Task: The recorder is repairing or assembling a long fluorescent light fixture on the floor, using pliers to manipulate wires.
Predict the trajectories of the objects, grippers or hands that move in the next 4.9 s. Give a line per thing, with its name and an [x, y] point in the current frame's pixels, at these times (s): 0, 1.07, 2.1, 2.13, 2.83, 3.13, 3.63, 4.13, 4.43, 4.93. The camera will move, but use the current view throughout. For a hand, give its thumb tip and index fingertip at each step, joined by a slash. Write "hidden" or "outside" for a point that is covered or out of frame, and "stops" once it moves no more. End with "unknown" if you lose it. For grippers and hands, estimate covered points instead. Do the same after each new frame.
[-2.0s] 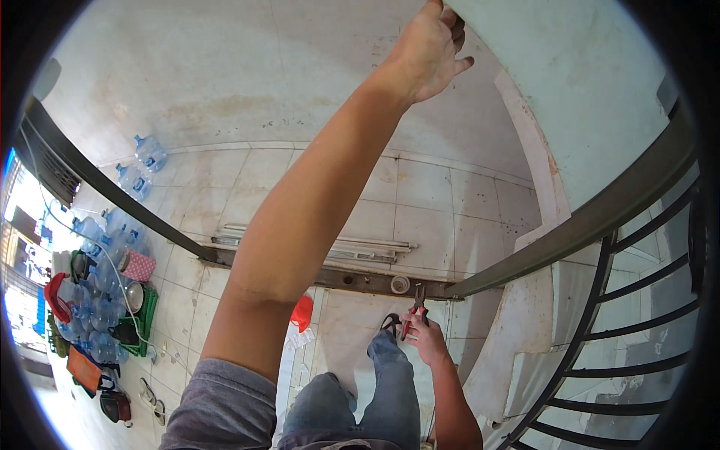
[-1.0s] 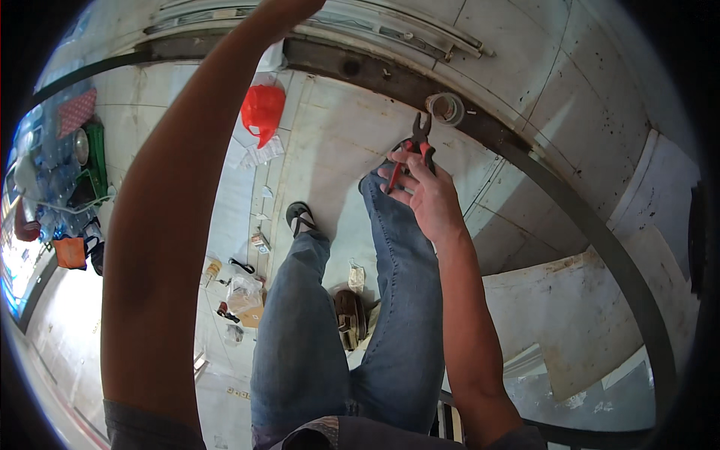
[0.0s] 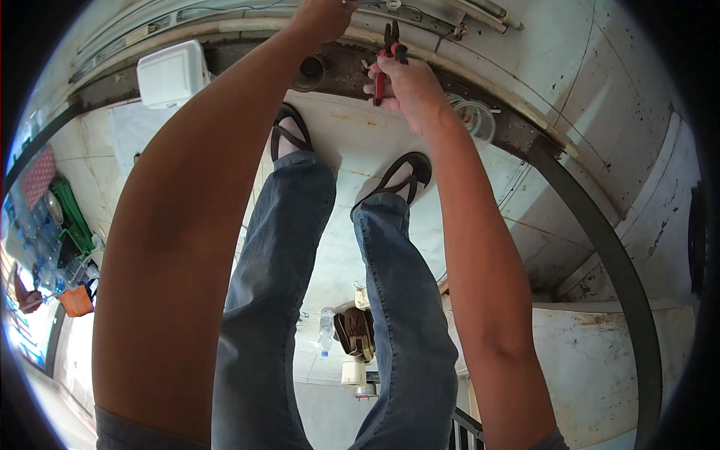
red and black pliers: [390, 52] [389, 25] [402, 25] [401, 23] [396, 61] [404, 55] [423, 37] outside hidden hidden
thin blue wire: hidden hidden hidden hidden [259, 17] [260, 43] [207, 21] [207, 21] hidden hidden
left hand: [345, 22]/[338, 14] [367, 10]/[363, 12] [375, 6]/[369, 7] [374, 4]/[368, 6] [292, 3]/[290, 4] [276, 38]/[278, 34] [214, 20]/[219, 17] [193, 158]/[184, 137] [266, 331]/[265, 321] [306, 335]/[310, 325]
right hand: [380, 60]/[374, 67] [374, 33]/[380, 44] [385, 23]/[379, 41] [388, 23]/[383, 41] [380, 57]/[371, 65] [384, 51]/[376, 59] [401, 35]/[401, 62] [425, 6]/[440, 26] unknown

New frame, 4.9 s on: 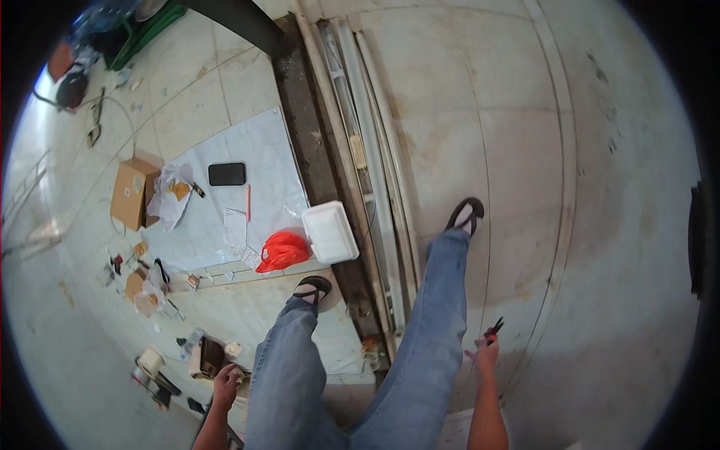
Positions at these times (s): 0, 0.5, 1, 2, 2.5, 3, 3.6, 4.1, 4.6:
red and black pliers: [492, 334] [543, 238] [527, 113] [346, 105] [335, 97] [350, 112] [348, 109] [341, 107] [341, 112]
left hand: [238, 372]/[237, 365] [261, 289]/[258, 293] [356, 177]/[354, 180] [357, 130]/[358, 130] [360, 127]/[361, 126] [369, 129]/[360, 131] [386, 128]/[363, 133] stops
right hand: [487, 327]/[492, 321] [535, 243]/[531, 248] [528, 120]/[528, 121] [347, 92]/[347, 94] [343, 91]/[337, 93] [349, 97]/[348, 100] [350, 94]/[348, 97] [345, 95]/[342, 100] [349, 104]/[345, 105]

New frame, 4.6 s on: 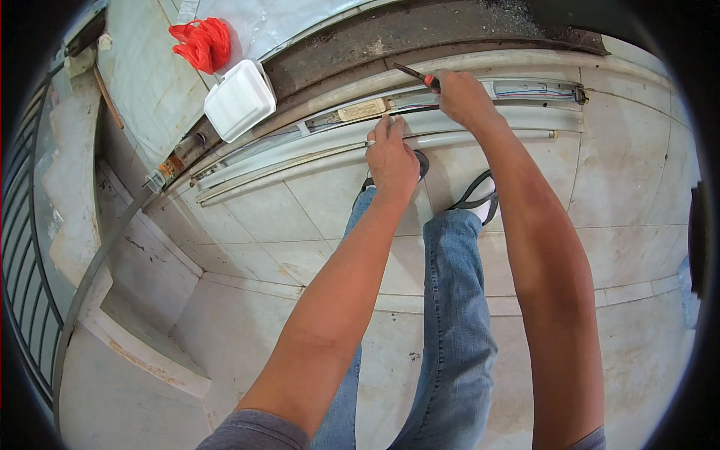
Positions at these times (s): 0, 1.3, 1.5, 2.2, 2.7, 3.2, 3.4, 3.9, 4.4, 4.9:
red and black pliers: [428, 80] [410, 90] [507, 85] [560, 128] [567, 136] [579, 119] [580, 119] [574, 116] [570, 126] [565, 106]
thin blue wire: [416, 101] [416, 101] [416, 101] [416, 101] [416, 101] [427, 103] [425, 101] [458, 88] [471, 55] [466, 48]
left hand: [402, 145]/[400, 120] [405, 147]/[403, 121] [407, 146]/[405, 120] [528, 100]/[520, 72] [513, 109]/[526, 97] [556, 92]/[557, 85] [552, 95]/[552, 91] [554, 90]/[556, 92] [554, 93]/[555, 94] [548, 87]/[550, 87]
right hand: [441, 94]/[440, 86] [435, 94]/[428, 84] [513, 97]/[511, 84] [550, 138]/[549, 141] [560, 137]/[551, 138] [574, 120]/[574, 137] [575, 119]/[575, 136] [570, 113]/[571, 130] [563, 113]/[568, 125] [559, 111]/[561, 121]

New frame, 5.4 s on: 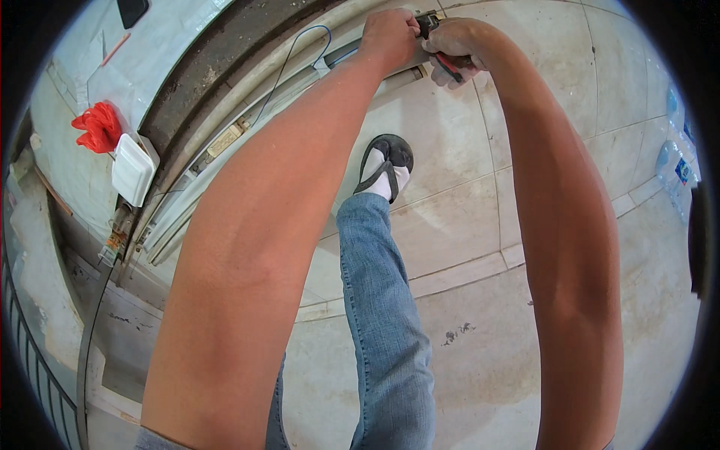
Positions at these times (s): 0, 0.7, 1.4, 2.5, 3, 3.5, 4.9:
red and black pliers: [442, 58] [434, 54] [430, 54] [437, 57] [466, 66] [443, 219] [423, 334]
thin blue wire: [300, 33] [294, 32] [297, 35] [303, 35] [391, 41] [391, 41] [138, 36]
left hand: [416, 31]/[414, 31] [412, 31]/[408, 32] [416, 35]/[414, 35] [410, 38]/[409, 39] [395, 28]/[393, 31] [311, 103]/[310, 85] [121, 116]/[166, 130]
right hand: [425, 42]/[433, 57] [422, 53]/[425, 64] [419, 53]/[421, 66] [420, 48]/[423, 67] [454, 68]/[445, 73] [432, 217]/[425, 218] [420, 334]/[416, 322]

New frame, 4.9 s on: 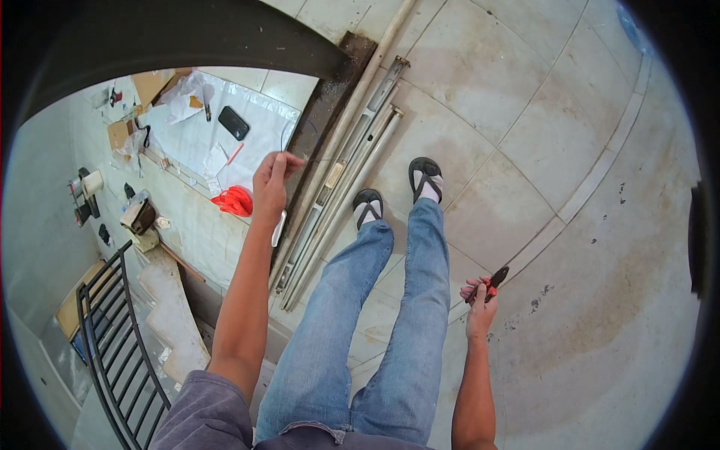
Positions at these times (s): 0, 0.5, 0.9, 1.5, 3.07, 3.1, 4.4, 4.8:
red and black pliers: [489, 286] [384, 143] [382, 117] [476, 45] [619, 184] [615, 190] hidden hidden
thin blue wire: [283, 135] [355, 102] [374, 138] [474, 69] [577, 42] [569, 32] hidden [385, 17]
left hand: [285, 156]/[300, 162] [343, 124]/[363, 127] [344, 173]/[337, 161] [359, 186]/[347, 172] [537, 73]/[539, 85] [528, 63]/[531, 76] [418, 29]/[432, 41] [426, 62]/[443, 70]
right hand: [485, 284]/[481, 278] [371, 157]/[375, 144] [381, 117]/[382, 120] [499, 32]/[498, 38] [593, 191]/[580, 189] [592, 196]/[580, 195] [615, 35]/[622, 50] unknown

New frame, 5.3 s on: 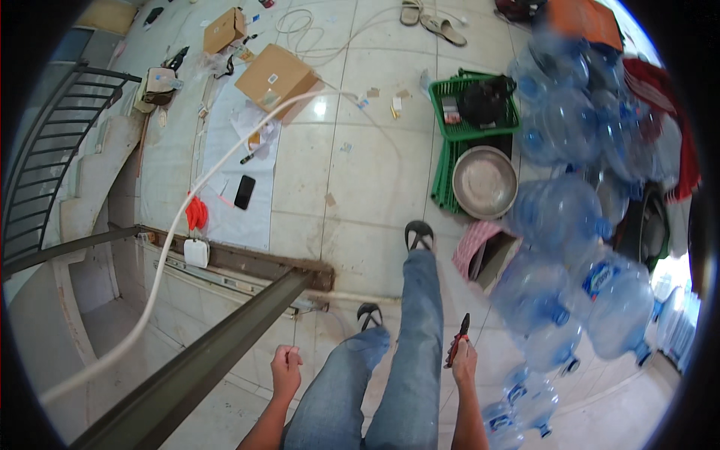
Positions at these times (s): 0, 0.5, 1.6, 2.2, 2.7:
red and black pliers: [460, 337] [439, 197] [358, 131] [358, 131] hidden
thin blue wire: [309, 313] [311, 305] hidden [293, 115] [151, 52]
left hand: [297, 348]/[299, 353] [294, 350]/[301, 356] [290, 284]/[293, 287] [278, 129]/[283, 136] [138, 89]/[154, 100]
right hand: [464, 336]/[454, 341] [436, 220]/[448, 220] [368, 172]/[375, 177] [290, 115]/[290, 117] [161, 19]/[170, 18]

